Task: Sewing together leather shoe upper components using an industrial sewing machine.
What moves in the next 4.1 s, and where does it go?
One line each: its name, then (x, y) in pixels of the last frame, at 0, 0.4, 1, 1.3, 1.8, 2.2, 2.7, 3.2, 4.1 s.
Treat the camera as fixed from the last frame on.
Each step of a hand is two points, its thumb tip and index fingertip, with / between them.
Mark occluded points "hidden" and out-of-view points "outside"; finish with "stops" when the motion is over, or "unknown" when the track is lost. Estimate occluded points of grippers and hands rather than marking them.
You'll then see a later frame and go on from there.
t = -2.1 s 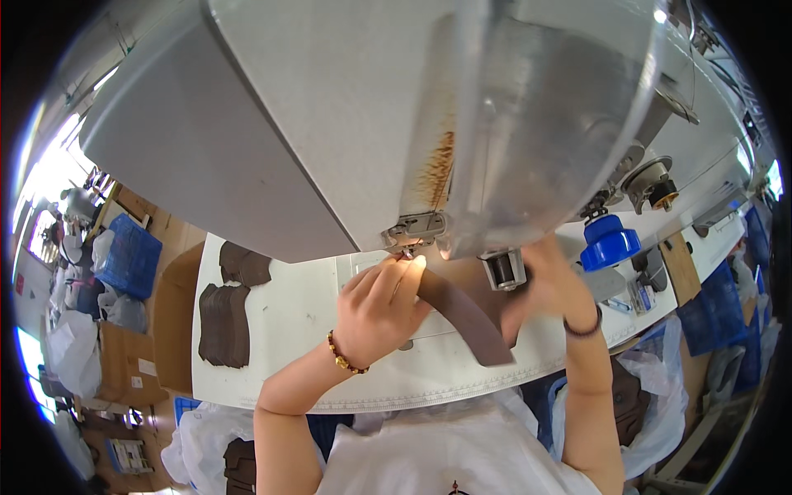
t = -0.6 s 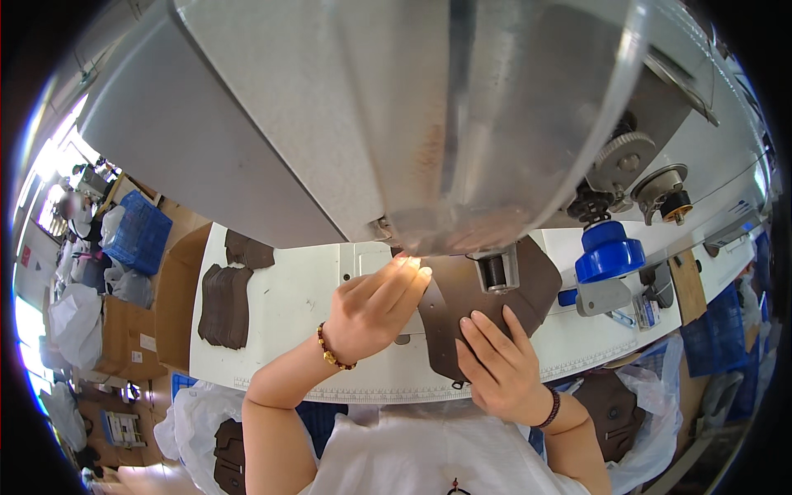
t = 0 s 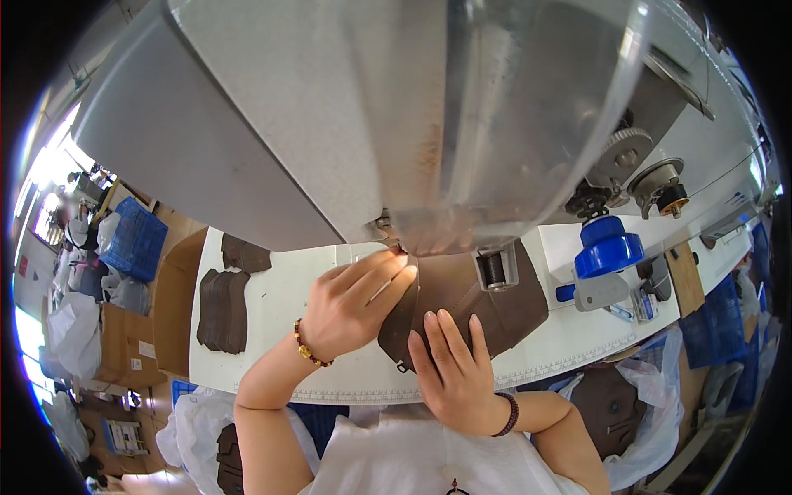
brown leather upper panel with zipper: (476, 303) (476, 302) (473, 303) (473, 297) (464, 276) (468, 270) (480, 267) (479, 254) (465, 273)
curved brown leather strip with holes: (398, 319) (407, 305) (406, 278) (407, 293) (403, 280) (407, 275) (426, 270) (433, 264) (412, 272)
left hand: (394, 291)/(409, 270) (395, 313)/(408, 303) (392, 305)/(406, 301) (393, 291)/(407, 280) (398, 319)/(391, 277) (464, 342)/(454, 333) (469, 339)/(465, 328) (477, 330)/(475, 313) (464, 358)/(477, 333)
right hand: (427, 363)/(419, 340) (433, 378)/(427, 358) (426, 381)/(421, 357) (436, 362)/(427, 336) (442, 356)/(448, 312) (461, 338)/(472, 324) (434, 365)/(468, 358) (438, 318)/(454, 310) (476, 338)/(463, 317)

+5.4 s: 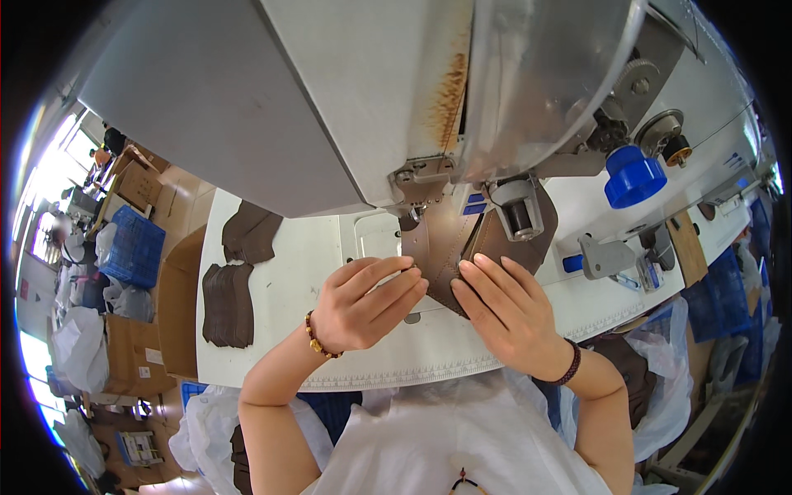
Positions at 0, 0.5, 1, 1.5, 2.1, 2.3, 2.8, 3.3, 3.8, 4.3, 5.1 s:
brown leather upper panel with zipper: (480, 241) (479, 240) (457, 230) (434, 231) (437, 227) (438, 225) (441, 222) (531, 296) (516, 341) (293, 413) hidden
curved brown leather strip with holes: (416, 241) (415, 239) hidden hidden hidden hidden hidden (518, 261) (500, 290) (263, 346) hidden
left hand: (409, 290)/(417, 281) (409, 285)/(418, 278) (406, 255)/(419, 243) (405, 246)/(419, 232) (396, 247)/(397, 248) (392, 247)/(393, 246) (404, 237)/(398, 236) (457, 316)/(459, 324) (410, 348)/(404, 372) (240, 441)/(218, 418) (226, 341)/(218, 330)
right hand: (477, 312)/(465, 286) (477, 316)/(464, 291) (493, 271)/(470, 251) (477, 260)/(472, 234) (475, 242)/(469, 220) (485, 233)/(467, 216) (484, 236)/(466, 222) (519, 355)/(554, 317) (554, 363)/(570, 317) (406, 418)/(392, 349) (645, 299)/(648, 296)

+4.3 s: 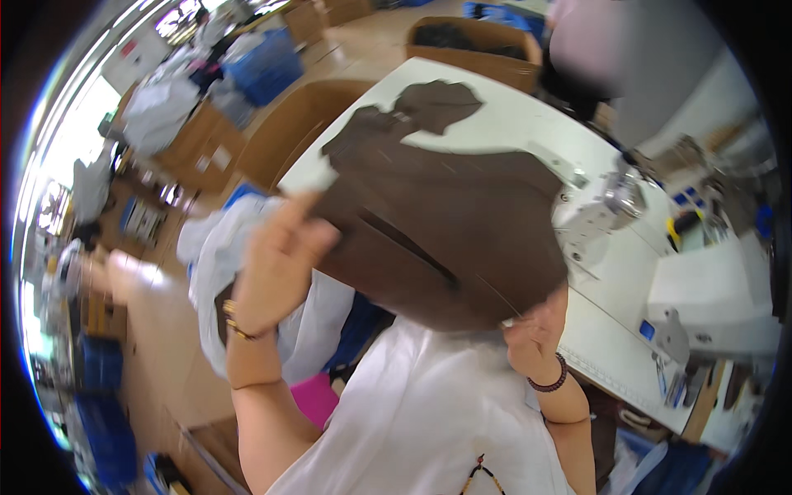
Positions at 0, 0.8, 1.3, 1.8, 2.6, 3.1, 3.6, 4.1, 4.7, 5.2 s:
brown leather upper panel with zipper: (445, 235) hidden hidden hidden (310, 242) stops
brown leather upper panel with round badge: (605, 467) (605, 467) (578, 459) (602, 470) (602, 282) (588, 287) (597, 281) (601, 279) (576, 295) (599, 286)
bent brown leather strip: hidden hidden hidden hidden (448, 112) (532, 205) (544, 248) (541, 248) (549, 240) (558, 242)
left hand: (320, 236)/(312, 203) (353, 161)/(354, 147) (515, 208)/(524, 204) (531, 244)/(539, 241) (460, 122)/(460, 120) (550, 195)/(560, 174) (576, 230)/(596, 225) (571, 225)/(595, 221) (579, 219)/(605, 211) (584, 219)/(609, 210)
right hand: (508, 324)/(542, 257) (669, 400)/(671, 401) (580, 463)/(597, 475) outside (647, 244)/(658, 240) (613, 235)/(623, 230) (618, 227)/(628, 219) (619, 224)/(628, 219) (606, 243)/(613, 229) (617, 228)/(626, 206)

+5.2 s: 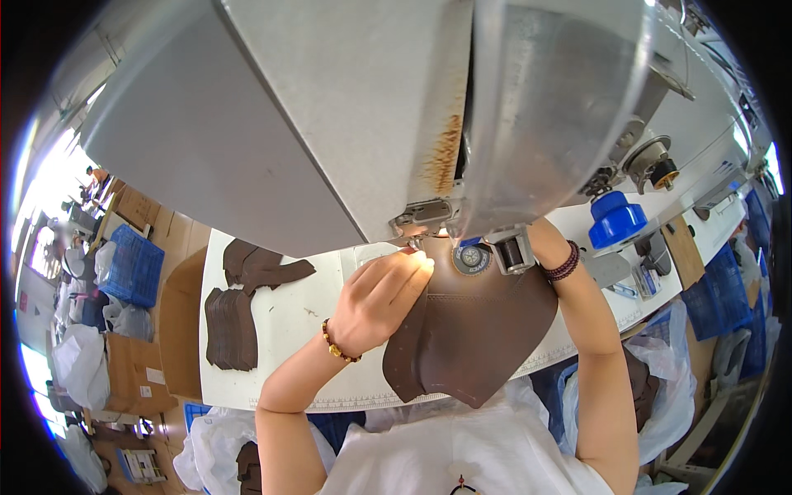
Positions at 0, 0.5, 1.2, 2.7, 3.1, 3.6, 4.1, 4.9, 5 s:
brown leather upper panel with round badge: (480, 322) (481, 318) (473, 307) (460, 298) (460, 291) (461, 270) (461, 265) (448, 270) (449, 270)
bent brown leather strip: (402, 340) (401, 339) (405, 328) (409, 306) (410, 301) (409, 297) (423, 302) (429, 285) (434, 288)
left hand: (415, 292)/(429, 268) (412, 288)/(428, 263) (401, 314)/(416, 298) (401, 281)/(417, 266) (399, 281)/(417, 261) (390, 294)/(413, 271) (405, 302)/(419, 291) (400, 289)/(417, 266) (406, 292)/(424, 268)
right hand: (466, 240)/(458, 215) (473, 237)/(456, 215) (484, 352)/(459, 334) (479, 309)/(460, 290) (480, 300)/(453, 279) (469, 311)/(453, 288) (469, 320)/(454, 295) (488, 280)/(448, 263) (487, 278)/(449, 262)

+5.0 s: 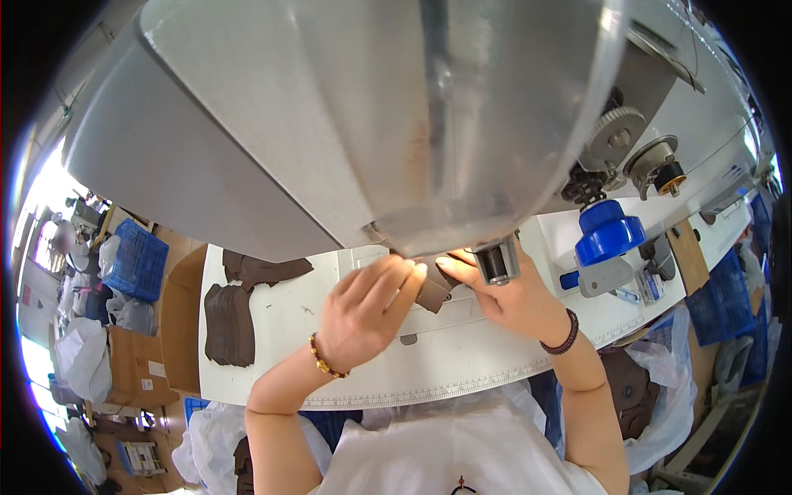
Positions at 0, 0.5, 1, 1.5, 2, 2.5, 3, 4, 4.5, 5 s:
brown leather upper panel with round badge: (443, 272) (432, 263) (431, 272) (440, 254) (434, 250) (427, 251) (527, 244) (495, 284) (516, 281) (475, 296)
bent brown leather strip: (427, 290) (405, 268) (409, 274) (409, 254) (416, 255) (417, 252) hidden hidden hidden hidden
left hand: (399, 293)/(416, 269) (416, 303)/(435, 295) (419, 305)/(434, 295) (412, 285)/(427, 273) (397, 277)/(409, 267) (394, 273)/(409, 258) (395, 260)/(398, 251) (458, 316)/(475, 301) (480, 331)/(468, 281) (256, 311)/(246, 308)
right hand: (483, 281)/(443, 264) (475, 281)/(450, 264) (476, 276)/(449, 273) (476, 262)/(453, 253) (465, 274)/(446, 260) (464, 274)/(439, 256) (474, 264)/(433, 240) (535, 261)/(504, 235) (534, 336)/(548, 271) (485, 253)/(498, 245)

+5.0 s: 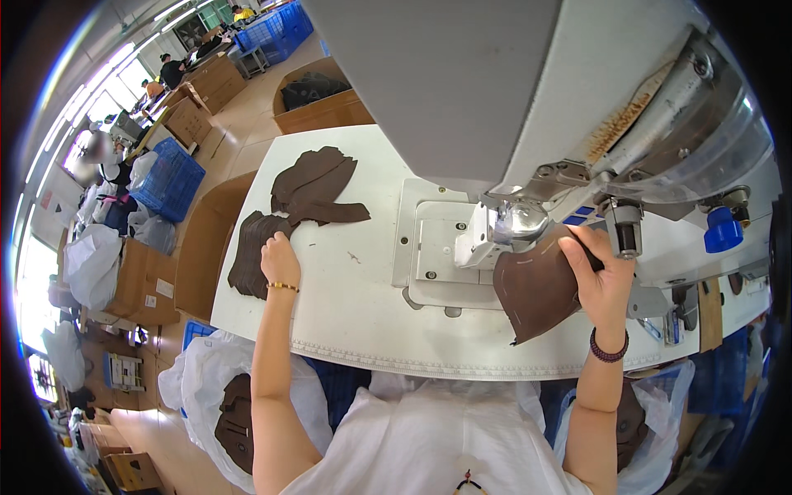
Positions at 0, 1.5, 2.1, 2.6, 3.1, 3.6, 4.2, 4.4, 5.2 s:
brown leather upper panel with round badge: (542, 282) (534, 288) (538, 287) (533, 280) (532, 287) (537, 283) (541, 269) (541, 276) (561, 283)
curved brown leather strip with holes: (267, 247) (504, 303) (510, 304) (515, 292) (521, 291) (519, 294) (486, 252) (484, 277) (512, 288)
left hand: (293, 249)/(283, 243) (481, 264)/(497, 255) (487, 263)/(498, 251) (477, 259)/(505, 240) (476, 263)/(502, 241) (479, 255)/(505, 239) (479, 243)/(496, 225) (479, 248)/(499, 229) (478, 267)/(501, 260)
right hand: (564, 244)/(574, 240) (543, 242)/(556, 221) (542, 244)/(555, 225) (553, 233)/(558, 223) (574, 239)/(560, 232) (562, 244)/(555, 224) (535, 322)/(552, 269) (536, 319)/(538, 300) (544, 336)/(538, 316)

